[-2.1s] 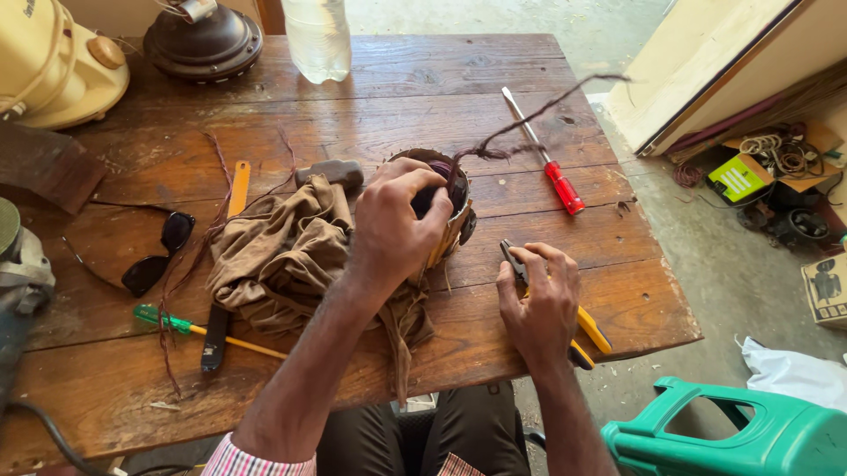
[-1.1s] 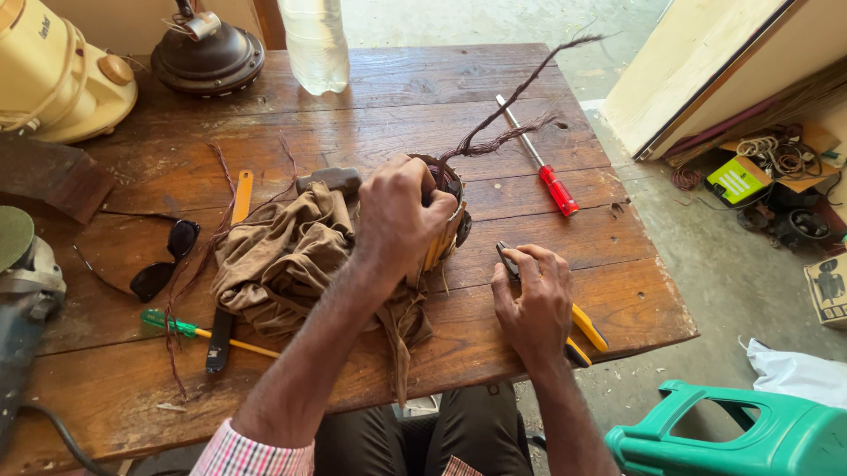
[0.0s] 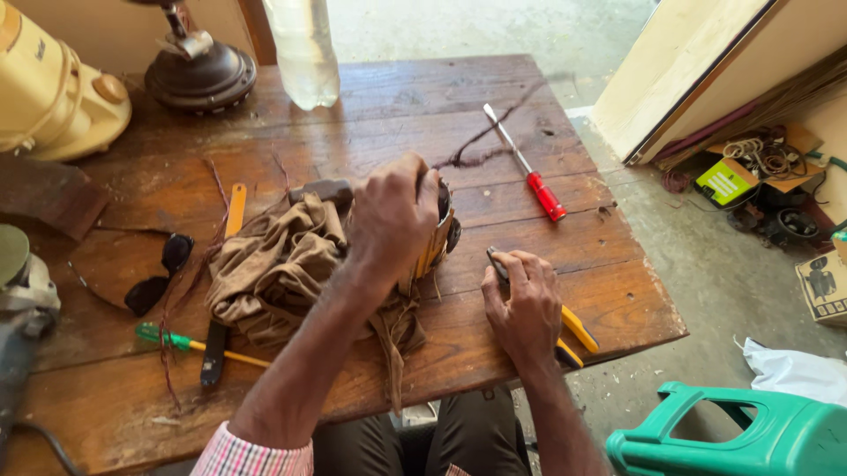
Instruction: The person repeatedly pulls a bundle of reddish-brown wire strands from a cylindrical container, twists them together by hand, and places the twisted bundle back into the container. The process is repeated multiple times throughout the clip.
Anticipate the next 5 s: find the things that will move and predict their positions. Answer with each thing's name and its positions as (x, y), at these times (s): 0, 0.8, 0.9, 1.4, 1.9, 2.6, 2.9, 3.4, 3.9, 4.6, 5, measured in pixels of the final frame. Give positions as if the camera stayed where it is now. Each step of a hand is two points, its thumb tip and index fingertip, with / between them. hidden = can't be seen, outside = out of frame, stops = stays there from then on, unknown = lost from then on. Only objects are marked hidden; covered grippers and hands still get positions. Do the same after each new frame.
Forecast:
reddish-brown twisted wire bundle: (484, 139) (510, 166) (522, 171) (507, 178) (479, 178) (486, 152) (479, 148) (477, 144) (503, 119) (503, 122) (484, 143)
left hand: (432, 174)/(427, 185) (451, 158)/(451, 153) (464, 150)/(466, 140) (508, 139)/(486, 132) (443, 199)/(431, 194) (436, 192)/(431, 185) (434, 185)/(426, 175) (438, 181)/(428, 177) (451, 184)/(429, 174) (443, 200)/(432, 176) (450, 185)/(425, 178)
right hand: (490, 271)/(499, 255) (491, 271)/(500, 255) (491, 271)/(500, 254) (490, 151)/(501, 132) (513, 110)/(513, 108) (452, 169)/(452, 151) (443, 166)/(440, 157) (438, 180)/(446, 167) (440, 186)/(443, 169) (437, 183)/(439, 171) (443, 179)/(450, 174)

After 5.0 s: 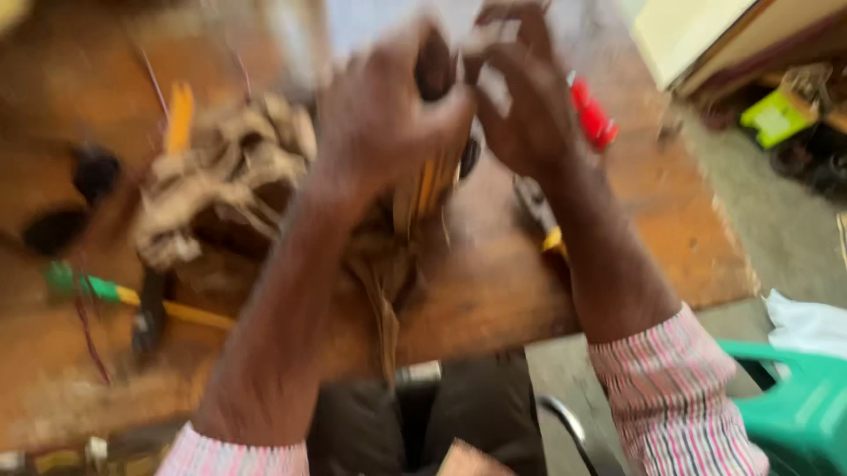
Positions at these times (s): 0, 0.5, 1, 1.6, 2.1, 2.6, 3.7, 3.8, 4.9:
reddish-brown twisted wire bundle: (520, 16) (484, 57) (493, 63) (527, 6) (535, 14) (538, 6) (491, 52) (497, 56) (503, 46)
left hand: (468, 83)/(434, 73) (467, 93)/(434, 96) (456, 91)/(437, 69) (459, 81)/(430, 74) (460, 86)/(434, 79) (457, 77)/(452, 55) (461, 49)/(451, 59) (460, 50)/(451, 61) (461, 77)/(454, 59)
right hand: (458, 75)/(468, 68) (476, 64)/(475, 57) (448, 81)/(463, 66) (453, 70)/(455, 61) (474, 61)/(471, 62) (467, 45)/(475, 30) (502, 14)/(508, 10) (533, 2)/(519, 12) (531, 24)/outside

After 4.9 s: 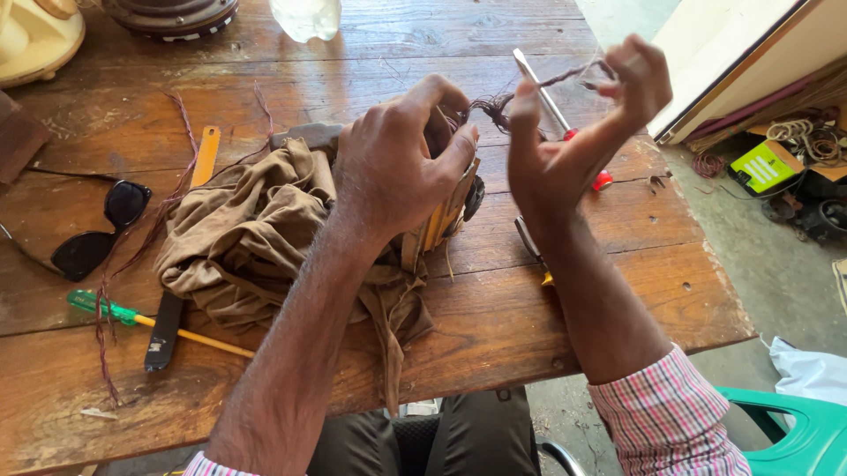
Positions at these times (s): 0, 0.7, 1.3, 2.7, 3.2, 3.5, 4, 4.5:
reddish-brown twisted wire bundle: (506, 106) (535, 78) (532, 78) (512, 88) (502, 85) (501, 100) (492, 97) (498, 102)
left hand: (468, 131)/(461, 115) (462, 137)/(452, 109) (462, 140)/(449, 112) (460, 150)/(472, 101) (455, 128)/(459, 95) (456, 131)/(465, 105) (465, 136)/(449, 118) (464, 133)/(454, 119)
right hand: (530, 88)/(608, 68) (463, 125)/(463, 109) (458, 132)/(466, 116) (501, 96)/(508, 63) (469, 117)/(477, 95) (565, 62)/(537, 89) (514, 77)/(518, 64) (521, 69)/(517, 78)

